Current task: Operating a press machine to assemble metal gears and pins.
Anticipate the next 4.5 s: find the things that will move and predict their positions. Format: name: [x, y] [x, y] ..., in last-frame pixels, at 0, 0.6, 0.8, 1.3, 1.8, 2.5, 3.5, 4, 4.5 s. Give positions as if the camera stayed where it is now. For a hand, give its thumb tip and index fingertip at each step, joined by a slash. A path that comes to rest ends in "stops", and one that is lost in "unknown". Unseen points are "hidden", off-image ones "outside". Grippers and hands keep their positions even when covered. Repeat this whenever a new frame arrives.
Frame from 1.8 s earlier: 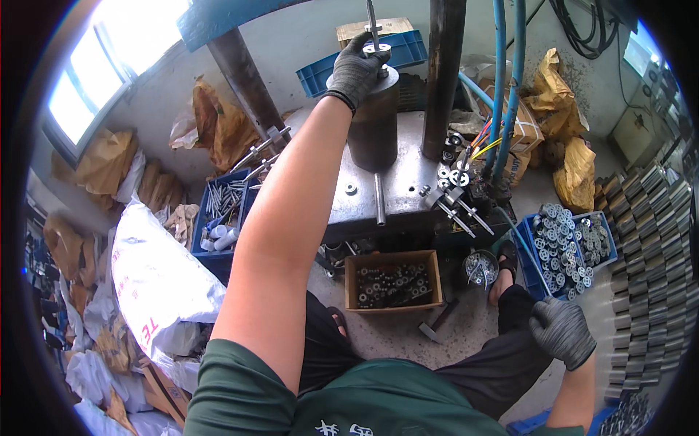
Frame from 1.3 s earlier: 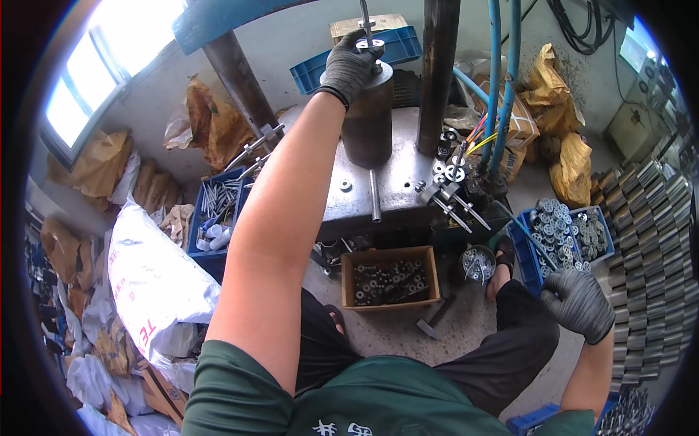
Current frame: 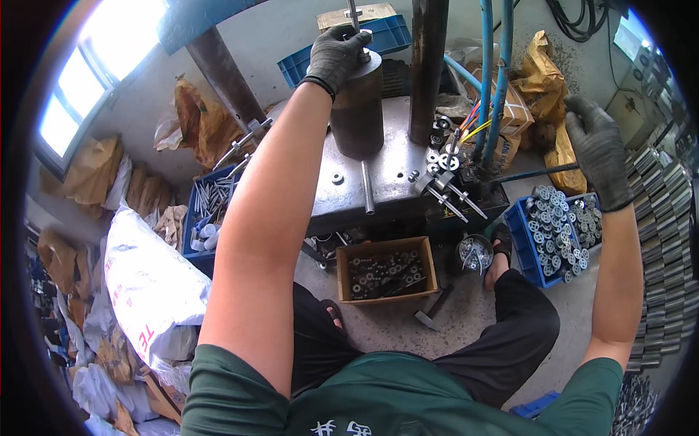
press lever with ball knob: [541, 172] [523, 229] [524, 230] [523, 225] [525, 223] [537, 186] [545, 224] stops
steel shaft with gear: [357, 31] [351, 29] [350, 30] [350, 31] [351, 32] [351, 31] [415, 272] [427, 299] [401, 256]
left hand: [372, 35]/[364, 35] [363, 38]/[352, 37] [362, 37]/[353, 37] [364, 39]/[354, 38] [367, 38]/[354, 34] [368, 38]/[357, 37] [421, 274]/[424, 248] [430, 283]/[436, 264] [401, 252]/[405, 234]
right hand: [570, 114]/[568, 98] [538, 288]/[537, 277] [541, 285]/[537, 271] [542, 284]/[536, 271] [547, 274]/[544, 258] [576, 135]/[576, 121] [510, 279]/[514, 253] [445, 259]/[421, 272] [449, 258]/[437, 251]

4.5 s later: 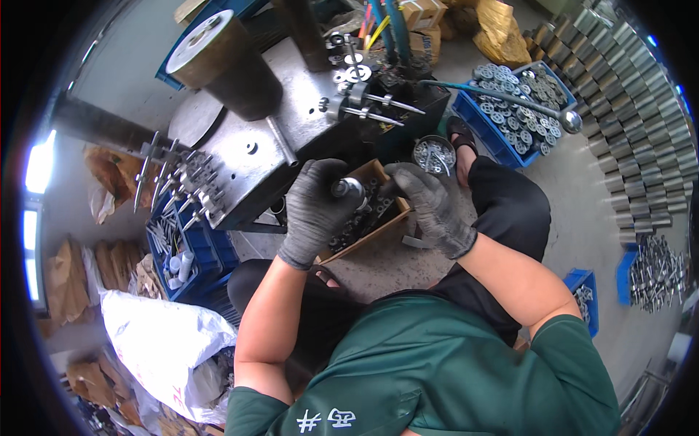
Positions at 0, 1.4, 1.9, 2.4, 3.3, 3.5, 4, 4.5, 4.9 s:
steel shaft with gear: [349, 192] [535, 298] [560, 335] hidden hidden hidden hidden hidden hidden
steel shaft with gear: [208, 210] hidden hidden hidden [216, 201] [217, 199] [194, 222] [227, 178] [245, 157]
small metal pinion gear: [251, 147] [251, 147] [251, 147] [251, 147] [251, 147] [251, 147] [251, 147] [257, 144] [244, 86]
left hand: [348, 188]/[342, 167] [338, 213]/[339, 202] [354, 223]/[357, 215] [330, 217]/[332, 204] [192, 209]/[197, 205] [199, 206]/[202, 203] [205, 197]/[202, 194] [230, 161]/[226, 159] [249, 148]/[246, 146]
right hand: [399, 174]/[386, 170] [549, 293]/[547, 292] [562, 329]/[557, 333] [556, 215]/[555, 208] [430, 228]/[416, 217] [426, 233]/[412, 221] [374, 216]/[360, 207] [257, 148]/[264, 138] [219, 77]/[209, 76]

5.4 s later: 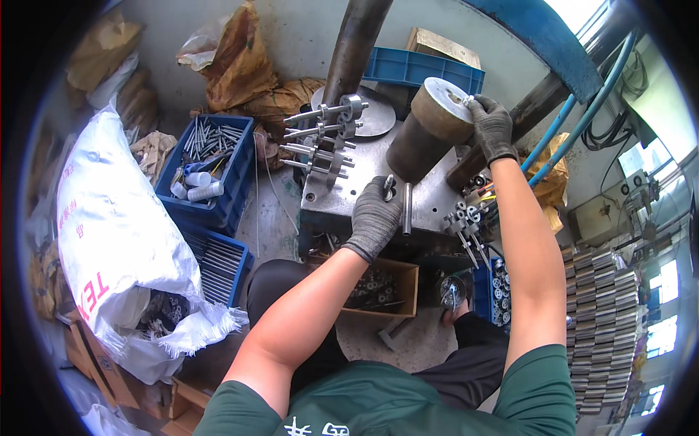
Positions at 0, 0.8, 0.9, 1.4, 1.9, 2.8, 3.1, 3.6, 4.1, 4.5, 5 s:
press lever with ball knob: [538, 288] [538, 288] [538, 288] [538, 288] [538, 288] [538, 288] [535, 275] [510, 288] [513, 290] [543, 262] [523, 274]
steel shaft with gear: [389, 187] [366, 187] [369, 191] [352, 185] [467, 69] [464, 72] [464, 71] [470, 76] stops
left hand: [392, 198]/[389, 183] [369, 196]/[366, 184] [370, 200]/[365, 190] [364, 204]/[360, 190] [474, 83]/[471, 63] [473, 87]/[468, 68] [473, 86]/[469, 61] [478, 91]/[472, 70] [474, 96]/[471, 71] [481, 90]/[471, 74] [482, 93]/[472, 77]
right hand: [472, 101]/[476, 98] [464, 230]/[471, 233] [452, 280]/[456, 276] [427, 311]/[418, 298] [421, 323]/[413, 316] [443, 340]/[440, 326] [538, 303]/[545, 285] [511, 340]/[513, 337] [517, 338]/[517, 335] [587, 248]/[592, 238] [548, 294]/[550, 278]

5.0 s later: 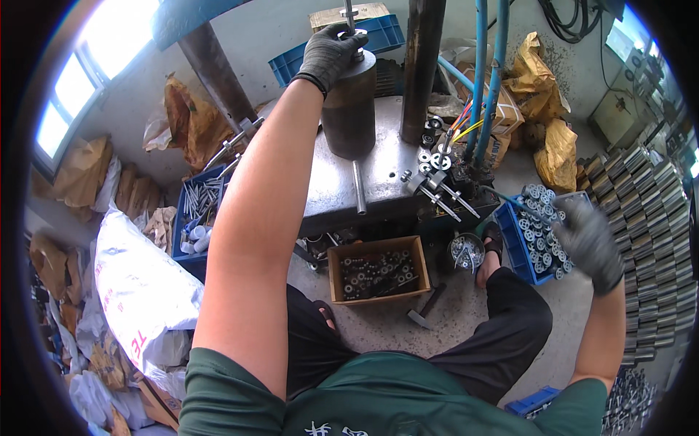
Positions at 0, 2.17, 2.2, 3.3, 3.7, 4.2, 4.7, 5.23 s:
press lever with ball knob: [524, 209] [535, 169] [535, 166] [538, 218] stops
steel shaft with gear: [352, 31] [350, 31] [352, 32] [408, 303] [405, 274] [400, 257] [407, 257] [586, 302]
left hand: [369, 38]/[357, 29] [373, 39]/[363, 32] [372, 39]/[363, 32] [423, 283]/[434, 269] [405, 276]/[416, 259] [403, 260]/[405, 237] [406, 259]/[410, 238] [392, 251]/[401, 237]
right hand: [557, 227]/[555, 205] [564, 114]/[565, 103] [560, 95]/[560, 87] [440, 248]/[414, 256] [427, 253]/[410, 258] [453, 253]/[443, 256] [421, 251]/[405, 261] [596, 312]/[582, 291]

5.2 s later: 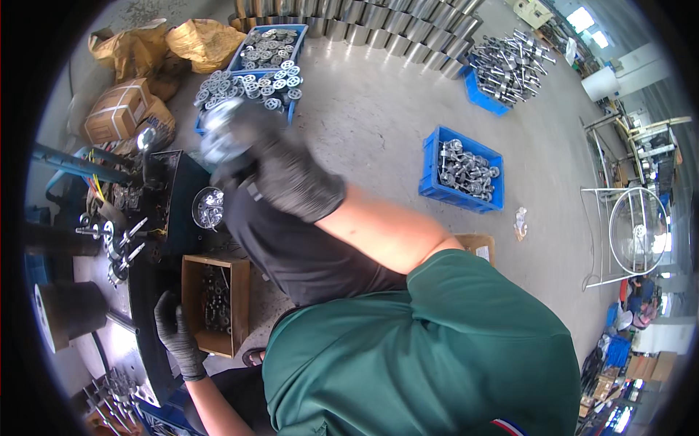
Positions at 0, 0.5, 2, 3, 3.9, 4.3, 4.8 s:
steel shaft with gear: [224, 131] [405, 197] hidden hidden hidden hidden hidden
steel shaft with gear: hidden hidden [118, 398] [104, 354] [105, 337] [108, 341] [112, 339]
left hand: [177, 307]/[166, 294] [213, 290]/[206, 276] [115, 408]/[108, 402] [107, 348]/[105, 344] [106, 332]/[115, 333] stops
right hand: [236, 119]/[216, 129] [455, 176]/[452, 180] [214, 254]/[205, 249] [227, 273]/[222, 265] [221, 299]/[214, 294] stops

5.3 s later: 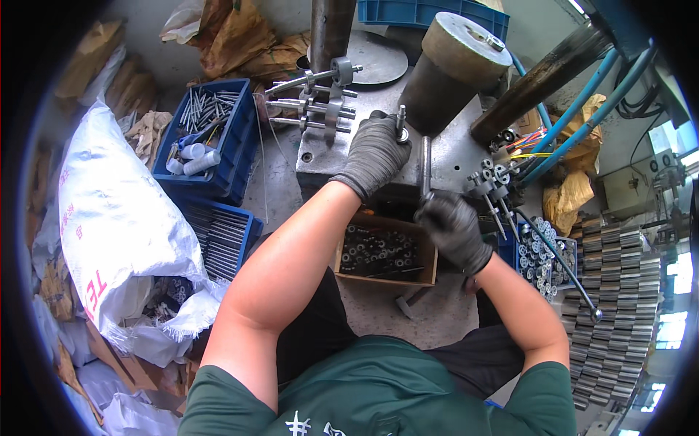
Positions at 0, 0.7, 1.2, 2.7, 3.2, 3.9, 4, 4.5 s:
steel shaft with gear: [401, 126] [418, 135] [416, 134] [410, 121] [483, 6] [493, 14] stops
small metal pinion gear: hidden [476, 137] [500, 43] stops
small metal pinion gear: [427, 201] [440, 164] stops
left hand: [400, 141]/[393, 128] [414, 145]/[409, 139] [416, 149]/[407, 144] [424, 144]/[419, 116] [493, 22]/[486, 1] [508, 34]/[498, 9] [505, 32]/[495, 8] [511, 35]/[500, 9]
right hand: [422, 219]/[421, 206] [470, 139]/[471, 132] [506, 46]/[504, 37] [427, 313]/[425, 297] [418, 311]/[416, 299] [445, 318]/[445, 299] [475, 314]/[476, 293] [562, 302]/[564, 289]

